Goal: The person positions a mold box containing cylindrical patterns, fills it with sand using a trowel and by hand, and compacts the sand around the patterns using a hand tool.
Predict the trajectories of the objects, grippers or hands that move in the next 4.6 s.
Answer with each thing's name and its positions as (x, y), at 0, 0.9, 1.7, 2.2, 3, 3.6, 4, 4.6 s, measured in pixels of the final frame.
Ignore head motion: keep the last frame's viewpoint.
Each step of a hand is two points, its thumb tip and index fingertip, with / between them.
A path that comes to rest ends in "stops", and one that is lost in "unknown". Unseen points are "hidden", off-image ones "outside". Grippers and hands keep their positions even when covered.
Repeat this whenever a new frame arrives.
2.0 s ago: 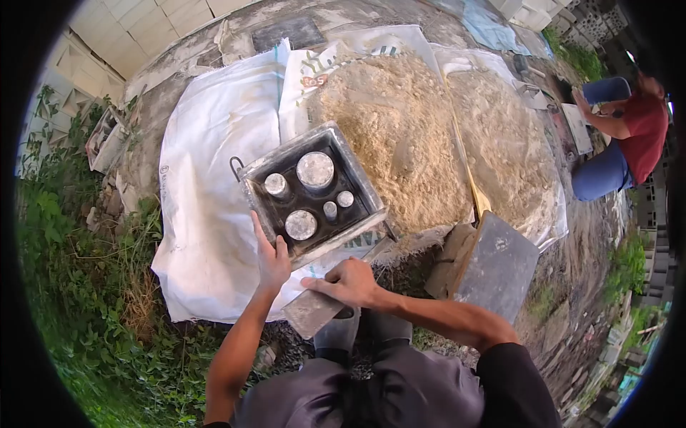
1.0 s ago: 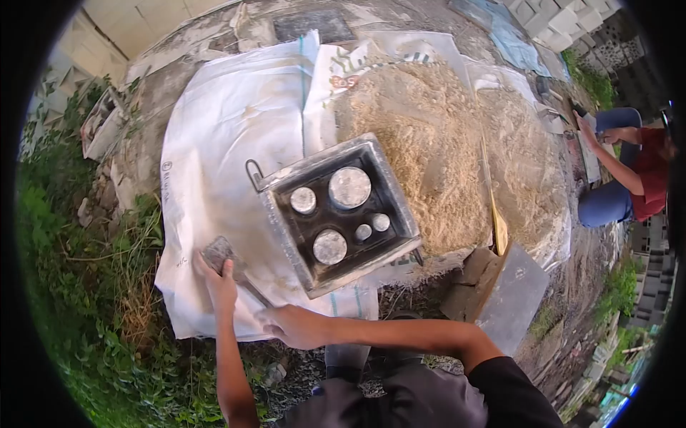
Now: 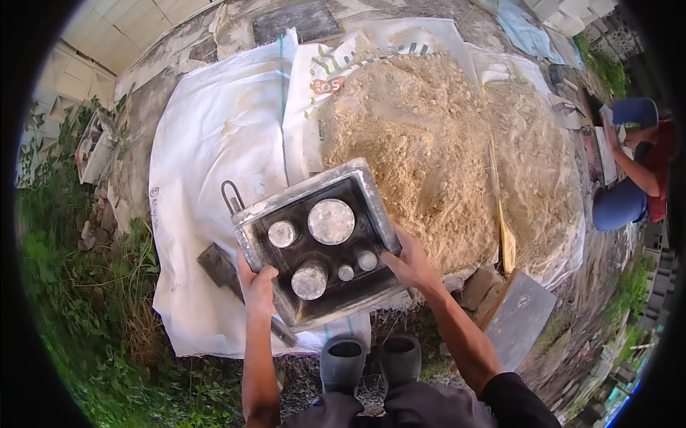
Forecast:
left hand: (272, 272)/(254, 238) (272, 269)/(254, 236) (247, 259)/(246, 238) (235, 259)/(219, 250) (251, 222)/(239, 210) (314, 305)/(304, 270) (316, 302)/(304, 271) (343, 288)/(346, 276)
right hand: (384, 254)/(380, 223) (383, 250)/(380, 223) (415, 192)/(383, 190) (373, 202)/(370, 190) (339, 180)/(336, 165) (377, 270)/(365, 249) (360, 277)/(355, 259) (365, 270)/(360, 251)

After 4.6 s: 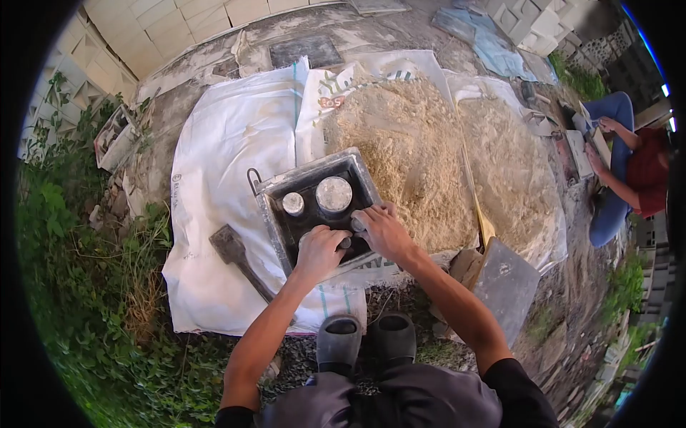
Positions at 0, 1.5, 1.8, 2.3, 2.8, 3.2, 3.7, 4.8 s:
square metal mold box with cylindrical patterns: (323, 213) (324, 218) (324, 218) (324, 218) (328, 229) (306, 178) (327, 215) (295, 215)
left hand: (342, 250)/(345, 238) (386, 273)/(385, 267) (375, 261)/(372, 262) (258, 222)/(256, 232) (269, 242)/(279, 240) (242, 150)/(242, 157) (312, 170)/(311, 177) (257, 195)/(263, 192)
right hand: (361, 234)/(356, 215) (475, 264)/(475, 253) (458, 221)/(455, 218) (384, 164)/(386, 180) (375, 191)/(367, 201) (345, 132)/(342, 137) (323, 176)/(320, 182) (250, 156)/(254, 154)

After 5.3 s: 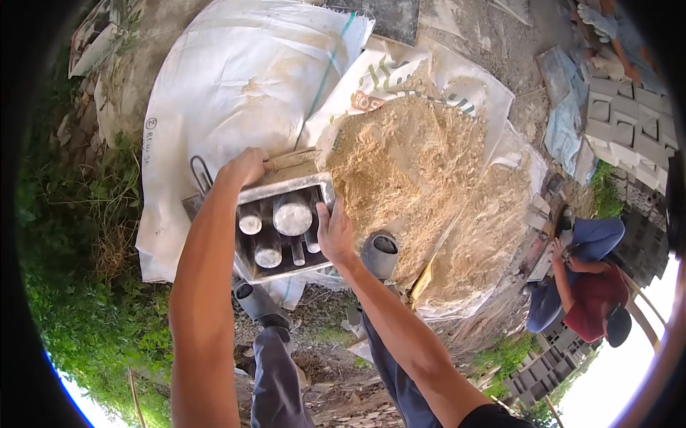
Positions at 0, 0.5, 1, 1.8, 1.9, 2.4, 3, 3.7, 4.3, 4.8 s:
square metal mold box with cylindrical patterns: (281, 225) (275, 215) (277, 213) (272, 222) (279, 216) (276, 225) (274, 234) (270, 234) (277, 223) (277, 221)
left hand: (265, 169)/(264, 168) (220, 206)/(197, 199) (243, 233)/(238, 226) (236, 242)/(224, 229) (242, 257)/(227, 248) (293, 252)/(296, 242) (237, 244)/(222, 230) (248, 253)/(239, 233) (249, 248)/(240, 229) (251, 248)/(252, 242)
right hand: (320, 205)/(330, 191) (326, 246)/(343, 227) (319, 219)/(325, 211) (318, 217)/(334, 214) (322, 218)/(335, 215) (321, 216)/(332, 212) (320, 217)/(321, 198) (318, 206)/(316, 204) (321, 208)/(316, 193) (321, 211)/(318, 197)

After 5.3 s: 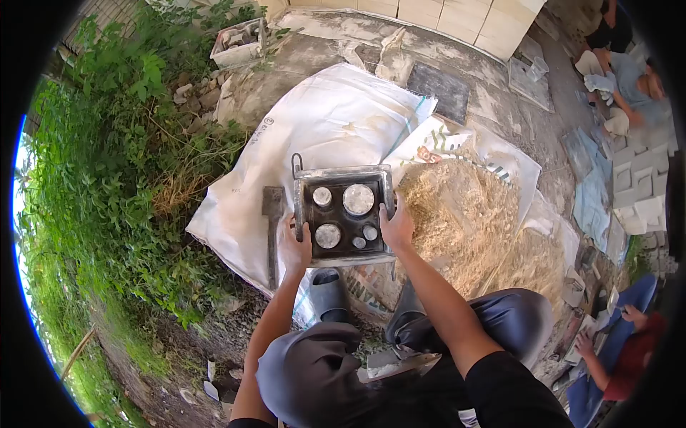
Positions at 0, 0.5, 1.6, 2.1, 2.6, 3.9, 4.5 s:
left hand: (304, 223)/(291, 215) (304, 223)/(292, 219) (353, 247)/(351, 236) (355, 249)/(354, 235) (359, 248)/(358, 237) (283, 258)/(269, 247) (285, 231)/(277, 226)
right hand: (383, 204)/(398, 191) (382, 204)/(394, 188) (367, 237)/(370, 220) (371, 238)/(372, 220) (369, 237)/(371, 219) (396, 215)/(394, 211) (398, 249)/(395, 241)

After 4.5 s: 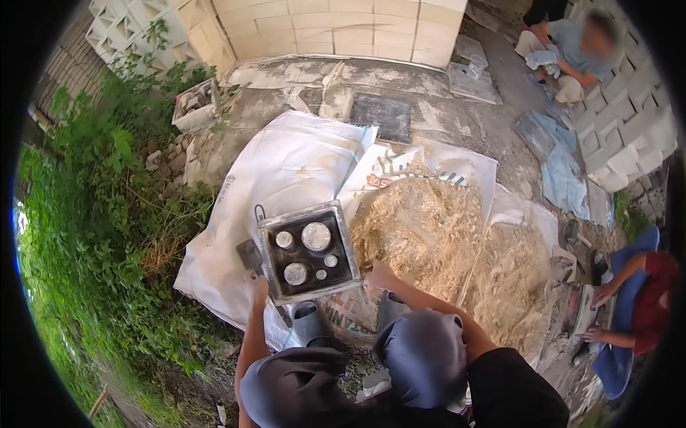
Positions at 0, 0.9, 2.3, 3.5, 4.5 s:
left hand: (262, 276)/(254, 272) (322, 218)/(322, 228) (321, 419)/(325, 422) (221, 321)/(231, 325) (234, 268)/(234, 258)
right hand: (366, 274)/(362, 267) (411, 259)/(414, 251) outside/(331, 427) (274, 327)/(307, 332) (250, 299)/(266, 299)

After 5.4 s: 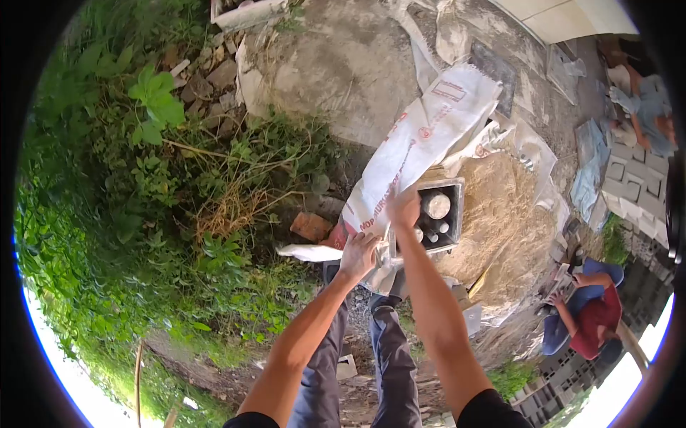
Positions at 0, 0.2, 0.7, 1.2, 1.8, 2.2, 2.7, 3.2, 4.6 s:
white woven sack with blue stripe: (402, 160) (406, 170) (363, 186) (350, 198) stops
metal trowel: hidden hidden (297, 363) (286, 363) (277, 363) (291, 360) (342, 348) (452, 305) (491, 221)
left hand: (374, 249)/(380, 240) (361, 253)/(369, 243) (297, 253)/(287, 240) (315, 273)/(318, 268) (293, 360)/(288, 356) (295, 360)/(289, 355) (324, 340)/(321, 332) (422, 285)/(419, 282) (470, 323)/(467, 296)
right hand: (393, 185)/(412, 185) (416, 191)/(410, 203) (390, 220)/(386, 221) (346, 317)/(344, 306) (292, 353)/(291, 351) (303, 347)/(299, 343) (366, 353)/(368, 337) (435, 324)/(438, 321) (478, 302)/(473, 293)

